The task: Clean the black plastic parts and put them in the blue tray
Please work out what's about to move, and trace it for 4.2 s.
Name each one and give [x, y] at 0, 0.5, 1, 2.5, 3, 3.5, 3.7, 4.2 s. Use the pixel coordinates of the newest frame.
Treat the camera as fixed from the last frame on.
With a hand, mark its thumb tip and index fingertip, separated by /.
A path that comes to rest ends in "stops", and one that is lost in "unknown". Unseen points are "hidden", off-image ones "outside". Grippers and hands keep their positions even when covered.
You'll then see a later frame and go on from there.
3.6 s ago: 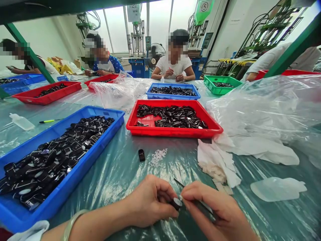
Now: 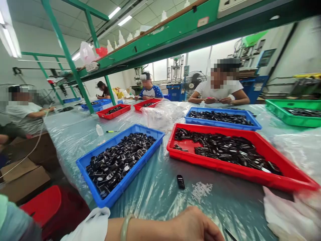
black plastic part: [181, 181] [181, 181] [181, 181] [181, 181] [181, 181] [181, 181] [187, 186] [209, 205]

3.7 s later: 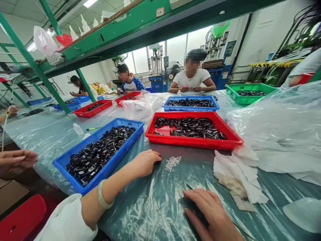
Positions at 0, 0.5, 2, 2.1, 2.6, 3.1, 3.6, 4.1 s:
black plastic part: [161, 162] [174, 169] [190, 199] [191, 200] [192, 205] [195, 209] [195, 209] [195, 211]
translucent squeeze bottle: [304, 214] [304, 214] [262, 196] [237, 188] [207, 186] [205, 189] [208, 192] [209, 195]
left hand: [151, 164]/[162, 163] [177, 161]/[177, 169] [198, 205]/[195, 206] [197, 208]/[195, 208] [195, 213]/[198, 217] [197, 217]/[199, 222] stops
right hand: [191, 208]/[183, 195] [191, 208]/[181, 197] [251, 196]/[249, 181] [237, 188]/[226, 173] [223, 184]/[201, 176] [219, 185]/[199, 180] [221, 188]/[201, 184] [218, 191]/[203, 188]

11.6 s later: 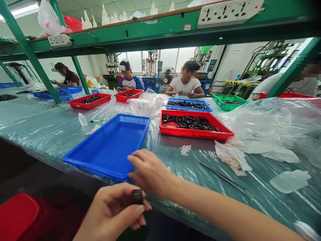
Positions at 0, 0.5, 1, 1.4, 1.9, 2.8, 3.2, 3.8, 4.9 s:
black plastic part: [136, 197] [191, 175] [209, 157] [210, 165] [213, 173] [213, 175] [211, 173] [209, 174] [209, 171]
small white wiping wad: hidden hidden hidden hidden hidden [219, 168] [215, 165] [211, 168] hidden
left hand: [148, 200]/[150, 199] [184, 156]/[196, 177] [212, 151]/[214, 162] [218, 164]/[214, 171] [219, 173]/[217, 179] [216, 176]/[218, 181] [214, 175]/[218, 181] [212, 176]/[217, 182] [211, 173]/[212, 178]
right hand: [129, 175]/[128, 162] [216, 158]/[211, 157] [229, 151]/[223, 154] [227, 157]/[223, 157] [222, 154]/[218, 157] [219, 166]/[218, 167] [221, 169]/[215, 164] [221, 176]/[212, 167] [216, 169]/[209, 166]

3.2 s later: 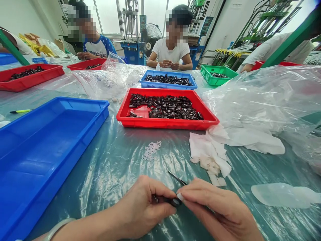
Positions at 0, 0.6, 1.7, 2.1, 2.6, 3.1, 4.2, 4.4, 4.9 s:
black plastic part: [174, 202] [171, 201] [172, 197] [167, 198] [167, 197] [175, 200] [172, 196] [171, 196] [170, 198]
left hand: [178, 209]/[183, 218] [174, 209]/[181, 216] [174, 205]/[175, 212] [172, 180]/[173, 203] [172, 181]/[173, 204] [179, 210]/[180, 213] [175, 205]/[179, 214] [174, 205]/[178, 215] [173, 206]/[175, 218]
right hand: [190, 201]/[179, 200] [188, 211]/[173, 205] [182, 198]/[170, 198] [164, 144]/[160, 140] [159, 146]/[160, 146] [179, 185]/[182, 195] [178, 195]/[172, 196] [178, 195]/[170, 193] [176, 193]/[169, 198]

